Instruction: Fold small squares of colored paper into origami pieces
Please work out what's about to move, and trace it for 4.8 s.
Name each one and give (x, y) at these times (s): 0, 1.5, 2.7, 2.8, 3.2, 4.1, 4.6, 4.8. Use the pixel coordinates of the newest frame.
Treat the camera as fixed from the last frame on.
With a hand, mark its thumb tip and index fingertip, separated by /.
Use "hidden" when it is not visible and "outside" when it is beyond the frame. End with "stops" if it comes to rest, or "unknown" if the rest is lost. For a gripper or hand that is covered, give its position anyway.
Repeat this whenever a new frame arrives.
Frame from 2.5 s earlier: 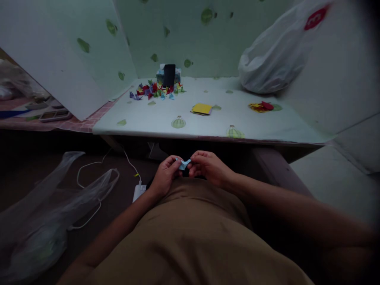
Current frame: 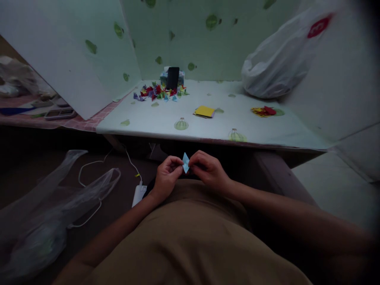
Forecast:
light blue origami paper: (186, 163) (190, 162) (188, 169) (188, 171) (186, 169) (187, 165) (188, 162) (189, 162)
left hand: (185, 167)/(182, 165) (187, 165)/(187, 171) (189, 167)/(184, 168) (188, 166)/(183, 164) (183, 162)/(182, 160) (186, 165)/(183, 168) (185, 165)/(181, 161) (187, 166)/(183, 163)
right hand: (191, 166)/(190, 170) (192, 158)/(197, 163) (188, 167)/(191, 174) (188, 167)/(191, 174) (190, 165)/(195, 174) (189, 162)/(195, 171) (191, 159)/(196, 168) (191, 159)/(196, 168)

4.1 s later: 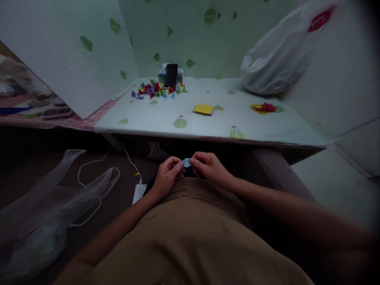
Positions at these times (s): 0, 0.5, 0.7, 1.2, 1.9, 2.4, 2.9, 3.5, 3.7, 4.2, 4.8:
light blue origami paper: (186, 163) (187, 160) (187, 160) (188, 161) (184, 159) (187, 163) (186, 166) (186, 169) stops

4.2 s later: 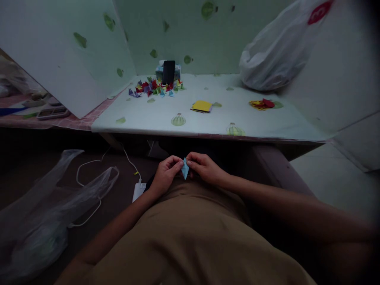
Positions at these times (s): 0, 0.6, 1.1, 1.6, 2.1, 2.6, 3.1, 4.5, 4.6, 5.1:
right hand: (185, 163)/(187, 167) (185, 163)/(186, 167) (185, 165)/(186, 168) (184, 166)/(186, 170) (184, 167)/(186, 170) (184, 168)/(186, 170) (184, 166)/(187, 169) (188, 156)/(191, 163) (189, 155)/(191, 163) (186, 159)/(191, 166)

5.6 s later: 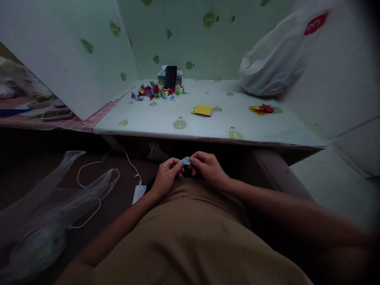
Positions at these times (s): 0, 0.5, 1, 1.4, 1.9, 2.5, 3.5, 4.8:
light blue origami paper: (186, 161) (185, 162) (187, 164) (185, 164) (187, 145) (187, 144) (188, 148) (188, 145)
left hand: (184, 163)/(184, 167) (184, 162)/(183, 164) (185, 163)/(183, 167) (182, 159)/(184, 165) (191, 147)/(189, 154) (187, 133)/(187, 147) (190, 149)/(186, 144) (189, 149)/(185, 148)
right hand: (188, 159)/(190, 165) (186, 161)/(189, 166) (188, 159)/(190, 163) (186, 162)/(190, 165) (189, 146)/(193, 151) (189, 142)/(194, 148) (190, 148)/(192, 149) (191, 152)/(186, 155)

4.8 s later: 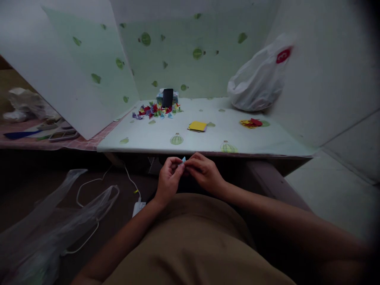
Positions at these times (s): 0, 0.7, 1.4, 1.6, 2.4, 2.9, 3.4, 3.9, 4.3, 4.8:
light blue origami paper: (184, 161) (188, 172) (185, 166) (184, 166) (184, 165) (186, 168) (186, 171) stops
left hand: (185, 164)/(182, 163) (190, 168)/(188, 171) (187, 167)/(185, 173) (185, 166)/(183, 173) (183, 166)/(184, 168) (187, 171)/(186, 172) (186, 174)/(186, 175) stops

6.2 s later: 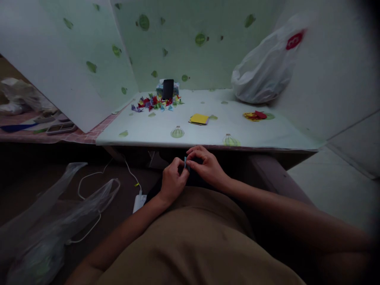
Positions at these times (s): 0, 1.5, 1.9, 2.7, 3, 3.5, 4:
left hand: (186, 167)/(185, 170) (187, 168)/(186, 171) (190, 164)/(187, 168) (186, 153)/(186, 154) (186, 154)/(183, 151) (186, 156)/(184, 155) (187, 157)/(186, 156)
right hand: (188, 161)/(188, 163) (190, 161)/(188, 162) (190, 159)/(188, 160) (189, 152)/(191, 158) (189, 151)/(189, 157) (189, 155)/(190, 158) (191, 156)/(189, 159)

